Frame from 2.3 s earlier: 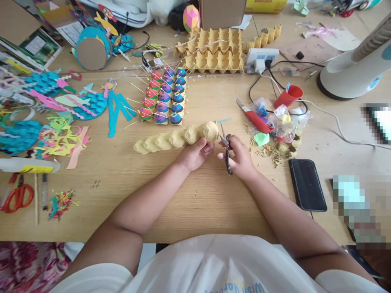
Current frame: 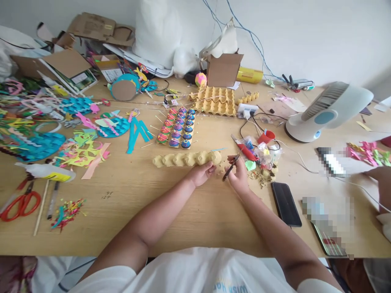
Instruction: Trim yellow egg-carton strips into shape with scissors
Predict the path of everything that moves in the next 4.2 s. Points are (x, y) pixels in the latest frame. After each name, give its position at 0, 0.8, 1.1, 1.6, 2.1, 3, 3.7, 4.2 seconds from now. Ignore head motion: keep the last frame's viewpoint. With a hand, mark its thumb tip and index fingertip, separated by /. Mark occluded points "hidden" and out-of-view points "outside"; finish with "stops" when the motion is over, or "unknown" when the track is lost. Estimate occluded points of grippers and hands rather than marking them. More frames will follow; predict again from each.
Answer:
yellow egg-carton strip: (187, 160) (189, 153) (191, 154) stops
black-handled scissors: (233, 165) (223, 163) (219, 164) (220, 164) (220, 163) (219, 163) (226, 161) (222, 165)
right hand: (224, 165)/(227, 157) (215, 167)/(221, 167) (214, 168)/(221, 168) (213, 168)/(222, 168) (213, 167)/(222, 167) (214, 167)/(222, 170) (218, 161)/(223, 169) (213, 165)/(220, 170)

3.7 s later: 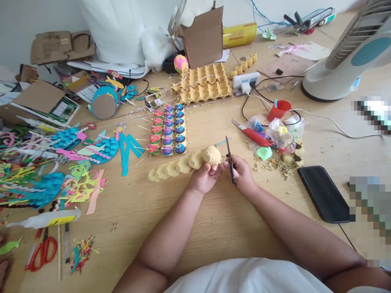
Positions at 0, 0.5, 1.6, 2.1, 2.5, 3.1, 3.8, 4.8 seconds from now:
black-handled scissors: (230, 160) (226, 166) (244, 151) (240, 153) (226, 158) (220, 164) stops
left hand: (209, 163)/(210, 169) (208, 162)/(211, 171) (222, 167)/(227, 156) (220, 162)/(223, 155) (201, 155)/(208, 157) (195, 153)/(211, 156) (197, 156)/(213, 162) (196, 157)/(211, 168)
right hand: (220, 162)/(229, 169) (215, 171)/(226, 172) (232, 157)/(231, 161) (226, 158)/(228, 162) (217, 164)/(222, 162) (216, 172)/(226, 170) stops

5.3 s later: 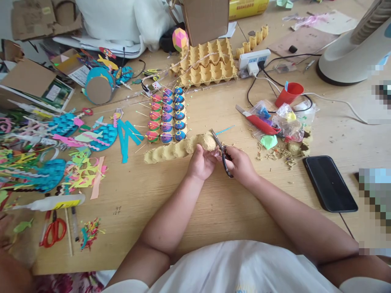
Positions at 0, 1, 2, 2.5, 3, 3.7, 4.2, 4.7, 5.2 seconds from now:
black-handled scissors: (222, 150) (223, 152) (223, 152) (224, 151) (225, 153) (241, 142) (227, 150) (223, 153) (226, 151)
left hand: (193, 135)/(211, 154) (199, 135)/(212, 148) (202, 134)/(211, 147) (203, 134)/(213, 148) (205, 135)/(215, 148) (208, 144)/(212, 145) (200, 133)/(214, 151) (197, 136)/(209, 154) (198, 137)/(208, 157)
right hand: (216, 155)/(225, 160) (217, 157)/(228, 161) (217, 158)/(227, 162) (216, 157)/(222, 161) (215, 156)/(221, 162) (234, 145)/(232, 152) (216, 158)/(228, 157) (214, 160)/(228, 161) (216, 156)/(228, 161)

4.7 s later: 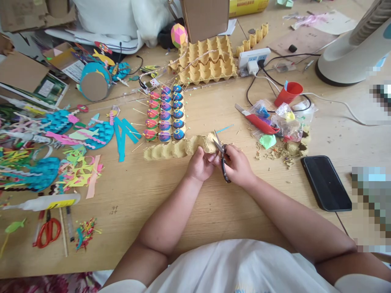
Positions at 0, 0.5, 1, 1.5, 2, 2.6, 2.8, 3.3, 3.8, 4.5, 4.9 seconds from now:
yellow egg-carton strip: (181, 148) (180, 148) (177, 148) (176, 147) (177, 148) (176, 148) (176, 148) (176, 147) (175, 147) (165, 145) (165, 145)
left hand: (196, 135)/(208, 153) (198, 136)/(207, 157) (202, 135)/(208, 154) (202, 137)/(208, 151) (200, 135)/(208, 150) (202, 137)/(206, 154) (202, 137)/(207, 152) (203, 144)/(207, 153) (202, 145)/(207, 154) (209, 147)/(207, 150) (209, 147)/(206, 150)

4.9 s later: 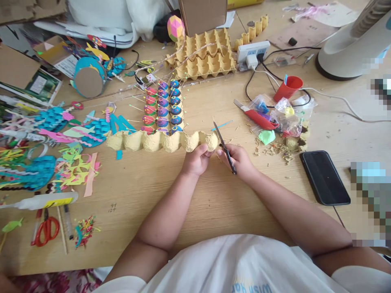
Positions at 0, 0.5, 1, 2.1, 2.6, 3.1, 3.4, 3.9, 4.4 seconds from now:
yellow egg-carton strip: (162, 142) (163, 139) (163, 140) (164, 135) (164, 133) (166, 131) (165, 130) (173, 143) (186, 142)
black-handled scissors: (224, 147) (224, 150) (223, 149) (226, 149) (224, 150) (224, 150) (224, 150) (238, 140) (242, 138)
left hand: (208, 143)/(205, 146) (209, 143)/(203, 150) (208, 143)/(202, 149) (209, 145)/(205, 143) (205, 146)/(203, 138) (204, 146)/(201, 138) (203, 146)/(201, 140) (209, 141)/(209, 144) (208, 137)/(218, 142)
right hand: (212, 152)/(226, 159) (212, 155)/(226, 158) (212, 153)/(226, 158) (215, 155)/(224, 158) (219, 156)/(223, 160) (219, 157)/(224, 160) (215, 160)/(227, 161) (221, 152)/(224, 147) (222, 149)/(226, 150)

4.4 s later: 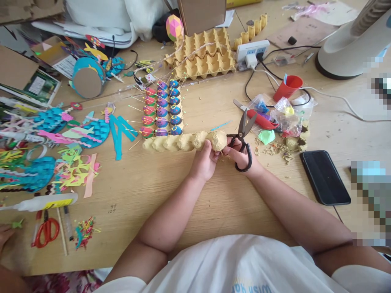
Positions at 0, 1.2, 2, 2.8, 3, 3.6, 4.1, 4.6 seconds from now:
yellow egg-carton strip: (185, 142) (190, 148) (183, 151) (175, 149) stops
black-handled scissors: (241, 138) (252, 131) (241, 137) (222, 146) (222, 147) (221, 146) (221, 146) (231, 142)
left hand: (207, 137)/(218, 143) (231, 155)/(227, 146) (220, 148)/(220, 132) (207, 149)/(203, 135) (208, 149)/(202, 134) (209, 148)/(201, 134) stops
right hand: (221, 149)/(226, 150) (231, 135)/(234, 136) (225, 140)/(229, 140) (213, 155)/(219, 144) (212, 156)/(220, 145) (213, 153)/(225, 151) (214, 149)/(226, 153) (219, 144)/(229, 147)

